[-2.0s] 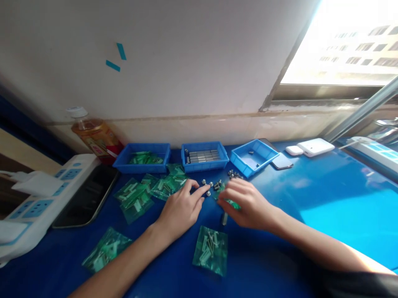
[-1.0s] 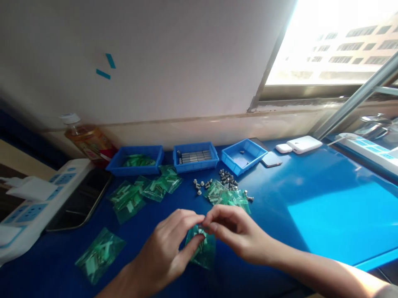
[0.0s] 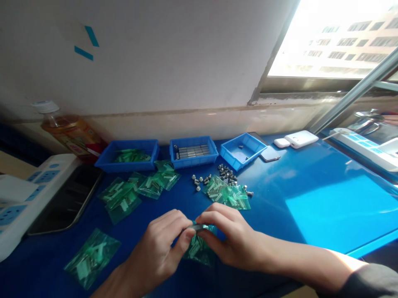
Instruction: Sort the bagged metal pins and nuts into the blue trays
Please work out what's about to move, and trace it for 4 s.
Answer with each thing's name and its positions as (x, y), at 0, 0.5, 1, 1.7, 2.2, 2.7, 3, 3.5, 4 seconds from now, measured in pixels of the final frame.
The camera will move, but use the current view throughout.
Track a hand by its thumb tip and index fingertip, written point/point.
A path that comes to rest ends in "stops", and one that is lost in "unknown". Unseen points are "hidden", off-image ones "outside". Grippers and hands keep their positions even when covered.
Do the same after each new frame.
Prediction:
metal pin: (199, 227) (189, 216) hidden hidden hidden hidden hidden hidden hidden
left hand: (190, 228)/(193, 237) (186, 221)/(189, 214) (172, 201)/(171, 186) (176, 208)/(177, 193) (178, 210)/(181, 198) (179, 211)/(183, 206) (187, 224)/(188, 204) (180, 214)/(184, 190) (144, 198)/(146, 180)
right hand: (202, 233)/(197, 226) (196, 225)/(193, 218) (178, 146)/(180, 145) (177, 149)/(179, 146) (177, 147)/(176, 147) (178, 146)/(174, 145) (212, 178)/(208, 172) (248, 165)/(238, 153) (247, 163)/(245, 158)

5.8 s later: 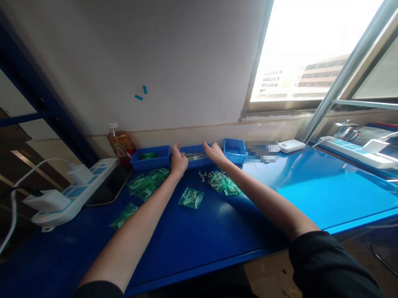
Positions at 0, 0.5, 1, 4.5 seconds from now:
blue tray of metal pins: (195, 156) (199, 159) (198, 158) (187, 158)
left hand: (182, 152)/(180, 143) (182, 159)/(178, 147) (183, 160)/(183, 150) (162, 155)/(166, 158)

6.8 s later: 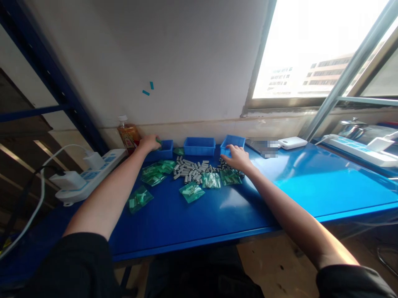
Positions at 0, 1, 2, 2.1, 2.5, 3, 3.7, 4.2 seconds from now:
green bag of pins: (140, 199) (140, 199) (140, 199) (140, 199) (139, 206) (151, 201) (165, 195) (164, 196)
heap of green bags: (153, 174) (153, 174) (153, 174) (153, 174) (161, 174) (174, 173) (173, 175) (171, 175)
bunch of green bags: (158, 142) (183, 170) (179, 173) (179, 173) (179, 173) (191, 170) stops
left hand: (162, 142)/(161, 137) (199, 153)/(187, 144) unknown
right hand: (222, 155)/(226, 148) (228, 150)/(236, 158) (236, 151)/(236, 142) (233, 151)/(233, 143) (224, 155)/(224, 146) (221, 153)/(222, 147) (209, 140)/(218, 147) (213, 138)/(222, 147)

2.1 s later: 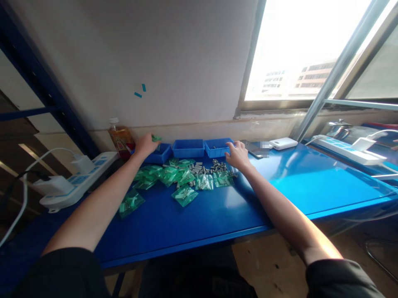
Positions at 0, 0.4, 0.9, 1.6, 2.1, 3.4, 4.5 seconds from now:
nearly empty blue tray: (219, 147) (219, 147) (219, 146) (219, 146) (220, 147) (219, 148) (196, 156)
green bag of pins: (131, 203) (131, 208) (140, 204) (155, 198) (153, 201) stops
heap of green bags: (147, 176) (153, 175) (167, 174) (166, 177) (164, 177) hidden hidden
bunch of green bags: (171, 175) (171, 175) (184, 171) (184, 173) (184, 173) (184, 173) hidden
right hand: (226, 152)/(227, 143) (218, 156)/(218, 146) (214, 153)/(216, 148) (202, 141)/(212, 147) (206, 139)/(216, 148) (222, 155)/(223, 146) (198, 154)/(199, 161)

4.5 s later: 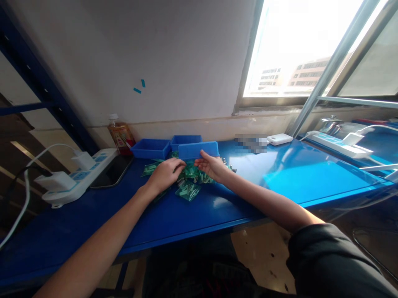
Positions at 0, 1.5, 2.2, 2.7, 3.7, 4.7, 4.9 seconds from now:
nearly empty blue tray: (198, 151) (213, 125) (221, 141) stops
green bag of pins: hidden hidden (184, 158) (178, 151) (162, 164) hidden hidden
left hand: (185, 167)/(186, 168) (181, 170)/(182, 165) (179, 161)/(187, 159) (173, 149)/(173, 153) (163, 163)/(161, 157) (181, 167)/(192, 165) (176, 164)/(188, 164)
right hand: (199, 150)/(200, 156) (219, 130)/(217, 128) (187, 154)/(187, 153) (189, 162)/(183, 162) (188, 171)/(188, 167) (184, 160)/(183, 163) (184, 164)/(182, 163)

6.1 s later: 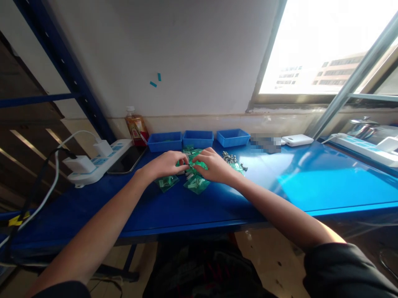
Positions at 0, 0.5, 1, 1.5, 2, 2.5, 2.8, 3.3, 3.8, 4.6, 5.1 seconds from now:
green bag of pins: hidden hidden (200, 157) (193, 150) (192, 151) (173, 161) hidden hidden hidden hidden hidden
green bag of pins: hidden hidden hidden hidden hidden (200, 156) (197, 155) (196, 152) (199, 148) (177, 160) hidden
left hand: (188, 166)/(188, 166) (192, 162)/(190, 164) (197, 169)/(195, 169) (194, 146)/(192, 154) (195, 147)/(194, 157) (175, 146)/(171, 150) (195, 160)/(193, 161) (191, 146)/(192, 159) (194, 151)/(194, 154) (179, 159)/(172, 159) (201, 159)/(202, 159)
right hand: (196, 168)/(193, 164) (200, 165)/(199, 166) (205, 160)/(203, 155) (195, 160)/(192, 163) (201, 153)/(194, 150) (199, 160)/(199, 151) (199, 162)/(199, 159) (203, 149)/(198, 151) (200, 149)/(197, 150) (193, 165)/(189, 157) (201, 147)/(201, 157)

